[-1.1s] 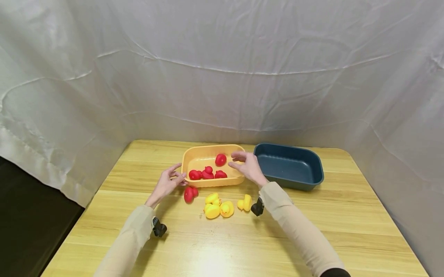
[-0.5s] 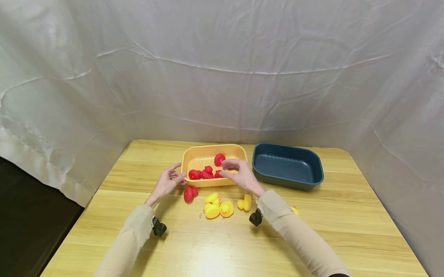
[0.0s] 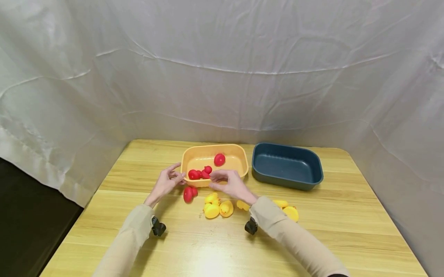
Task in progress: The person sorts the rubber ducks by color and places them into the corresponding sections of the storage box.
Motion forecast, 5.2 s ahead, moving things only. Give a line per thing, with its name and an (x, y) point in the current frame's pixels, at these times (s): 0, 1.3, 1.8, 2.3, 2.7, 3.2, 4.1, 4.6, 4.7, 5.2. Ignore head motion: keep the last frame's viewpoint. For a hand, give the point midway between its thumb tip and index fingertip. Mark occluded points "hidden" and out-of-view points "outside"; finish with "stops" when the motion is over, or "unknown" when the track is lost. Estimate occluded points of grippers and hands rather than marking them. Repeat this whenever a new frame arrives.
red rubber duck: (189, 194) (189, 194) (188, 198) (188, 200) (192, 204) (192, 204) (196, 190) (203, 179) (204, 177) (216, 167)
right hand: (211, 182) (192, 194) (191, 199) (189, 200) (190, 204) (189, 203) (193, 190) (201, 179) (203, 177) (213, 167)

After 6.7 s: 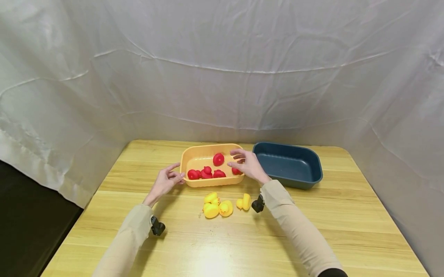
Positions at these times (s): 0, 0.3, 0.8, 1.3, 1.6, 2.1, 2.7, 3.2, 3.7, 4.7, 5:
left hand: (183, 169) (183, 169) (183, 169) (184, 169) (183, 169) (188, 178) (203, 191) (210, 195) (213, 195) stops
right hand: (230, 159) (230, 158) (234, 160) (249, 163) (267, 164) (309, 168) (324, 169) (321, 170) (319, 172) (322, 175) (322, 175)

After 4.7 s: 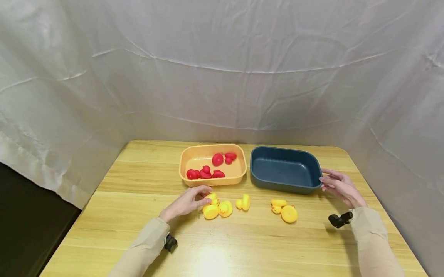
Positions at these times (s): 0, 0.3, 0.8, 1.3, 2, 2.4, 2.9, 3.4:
yellow rubber duck: (212, 199) (211, 199) (209, 196) (213, 192) (222, 181) (231, 175) (241, 167) (254, 164)
left hand: (213, 196) (213, 195) (212, 194) (216, 190) (224, 180) (231, 176) (243, 168) (255, 165)

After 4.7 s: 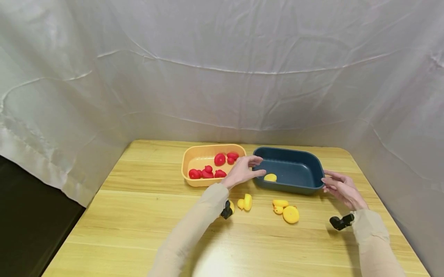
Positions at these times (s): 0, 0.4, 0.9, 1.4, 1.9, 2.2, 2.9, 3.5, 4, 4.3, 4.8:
left hand: (266, 166) (262, 170) (255, 180) (252, 189) (252, 196) (253, 198) (253, 202) (252, 203) (252, 202) (253, 201) (253, 198)

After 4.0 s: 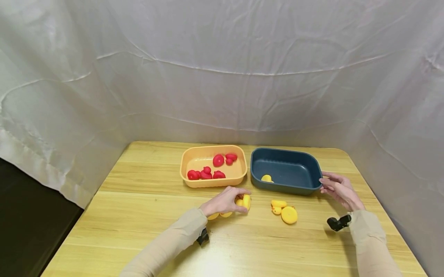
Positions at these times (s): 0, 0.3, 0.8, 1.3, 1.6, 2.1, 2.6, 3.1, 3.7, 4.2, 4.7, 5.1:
yellow rubber duck: (244, 202) (245, 201) (246, 198) (247, 192) (248, 188) (250, 181) (253, 174) (255, 168) (259, 163) (262, 160) stops
left hand: (251, 203) (251, 201) (252, 198) (253, 192) (253, 187) (256, 180) (258, 174) (261, 167) (264, 161) (267, 160) stops

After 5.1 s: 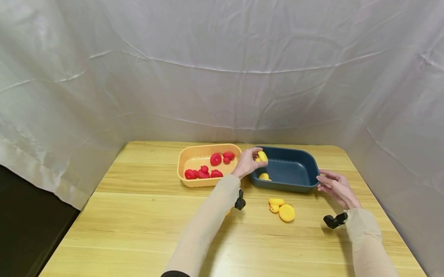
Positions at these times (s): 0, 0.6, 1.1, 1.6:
yellow rubber duck: (262, 158) (281, 179) stops
left hand: (266, 156) (266, 155) (262, 158) (255, 166)

